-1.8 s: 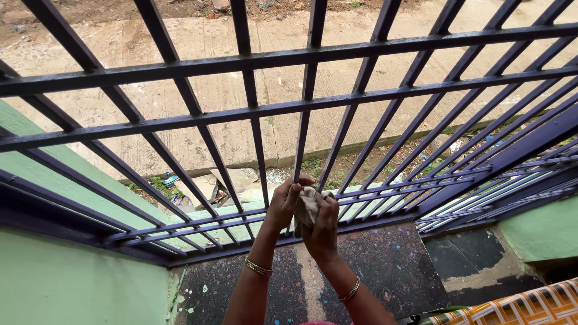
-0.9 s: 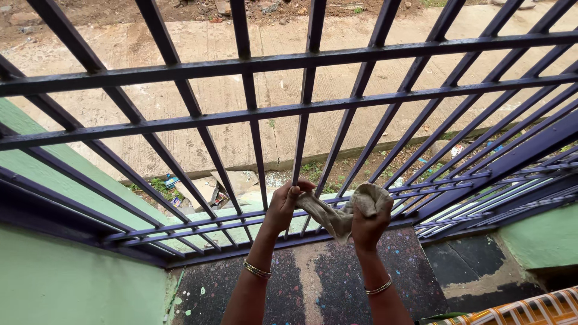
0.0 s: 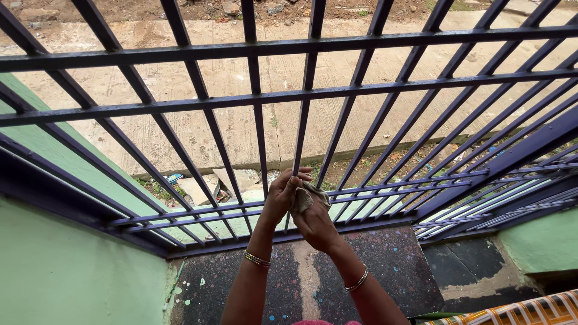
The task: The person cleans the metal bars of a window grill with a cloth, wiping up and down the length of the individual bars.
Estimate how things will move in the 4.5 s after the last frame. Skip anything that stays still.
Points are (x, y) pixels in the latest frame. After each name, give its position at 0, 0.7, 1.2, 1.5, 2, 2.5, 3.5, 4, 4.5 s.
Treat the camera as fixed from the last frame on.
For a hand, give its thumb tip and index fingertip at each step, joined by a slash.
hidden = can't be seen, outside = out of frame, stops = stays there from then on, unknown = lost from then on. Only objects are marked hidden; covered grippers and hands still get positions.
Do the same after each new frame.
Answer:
grey-beige cleaning cloth: (310, 197) (297, 161) (300, 183) (291, 199) (298, 210) (300, 208) (320, 202) (294, 205) (328, 198)
left hand: (297, 178)/(309, 178) (274, 176)/(291, 157) (271, 177)/(286, 154) (283, 174)/(291, 162) (288, 179)/(299, 170) (288, 181)/(302, 173) (272, 203)/(259, 185) (271, 197)/(268, 188) (271, 196)/(267, 187)
right hand: (294, 211)/(292, 196) (295, 141)/(295, 118) (298, 175)/(285, 178) (286, 196)/(291, 176) (301, 204)/(299, 189) (299, 218)/(303, 202) (324, 209)/(328, 204) (271, 226)/(273, 216) (362, 202)/(366, 200)

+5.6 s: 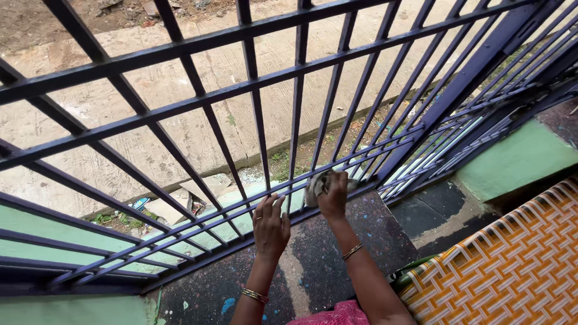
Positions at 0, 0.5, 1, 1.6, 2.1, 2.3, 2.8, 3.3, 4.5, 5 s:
grey-beige cleaning cloth: (317, 187) (340, 183) (372, 155) (375, 160) (415, 145) (413, 143) (441, 94) (488, 73) (450, 73) (436, 103)
left hand: (285, 214)/(281, 196) (286, 211)/(285, 202) (317, 198)/(310, 184) (338, 184)/(335, 167) (386, 161)/(369, 142) (415, 161)/(408, 137) (422, 128)/(412, 124) (467, 106)/(451, 87) (453, 106)/(445, 89) (442, 123)/(432, 125)
right hand: (319, 183)/(327, 174) (351, 167)/(358, 159) (375, 146)/(386, 129) (379, 154)/(381, 141) (421, 106)/(423, 98) (415, 131)/(416, 122) (445, 84)/(447, 73) (500, 77)/(520, 60) (456, 71)/(465, 66) (447, 99)/(459, 94)

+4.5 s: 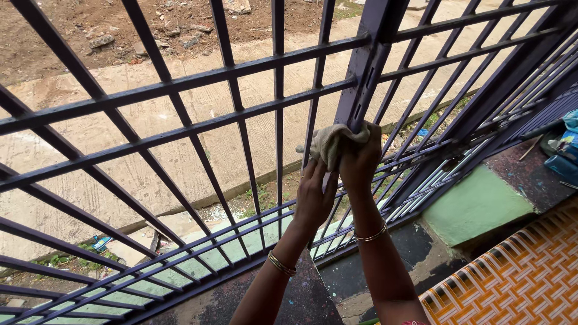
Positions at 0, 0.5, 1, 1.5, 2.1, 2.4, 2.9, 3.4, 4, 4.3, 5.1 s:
grey-beige cleaning cloth: (336, 141) (333, 167) (368, 91) (341, 151) (357, 122) (384, 104) (368, 132) (350, 143) (312, 116) (296, 114) (270, 123)
left hand: (332, 176)/(325, 158) (336, 189)/(328, 189) (337, 152)/(318, 133) (320, 145)/(323, 154) (312, 146)/(316, 154) (312, 146)/(316, 155) (310, 149)/(314, 157) (312, 148)/(316, 156) (321, 159)/(321, 147) (327, 181)/(322, 166) (205, 142)/(193, 124)
right hand: (339, 139)/(351, 134) (342, 164)/(356, 159) (368, 72)/(386, 42) (345, 141)/(347, 128) (384, 81)/(395, 70) (393, 86)/(395, 70) (386, 120)/(383, 98) (355, 144)/(363, 125) (326, 96)/(340, 72) (288, 130)/(299, 100) (264, 110)/(276, 103)

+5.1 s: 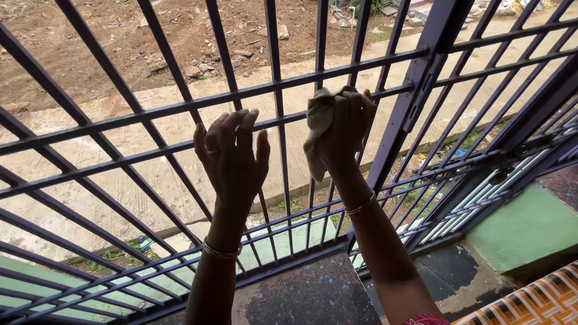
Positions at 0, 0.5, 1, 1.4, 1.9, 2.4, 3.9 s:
grey-beige cleaning cloth: (321, 122) (272, 139) (372, 127) (305, 144) (337, 135) (283, 142) (187, 164)
left hand: (268, 133)/(261, 117) (251, 131)/(250, 120) (252, 126)/(253, 124) (242, 128)/(244, 131) (247, 129)/(248, 130) (247, 139)/(244, 127) (155, 151)/(136, 126)
right hand: (316, 110)/(327, 104) (262, 138)/(267, 116) (379, 111)/(385, 96) (316, 133)/(310, 114) (344, 120)/(338, 104) (287, 130)/(292, 107) (191, 149)/(185, 126)

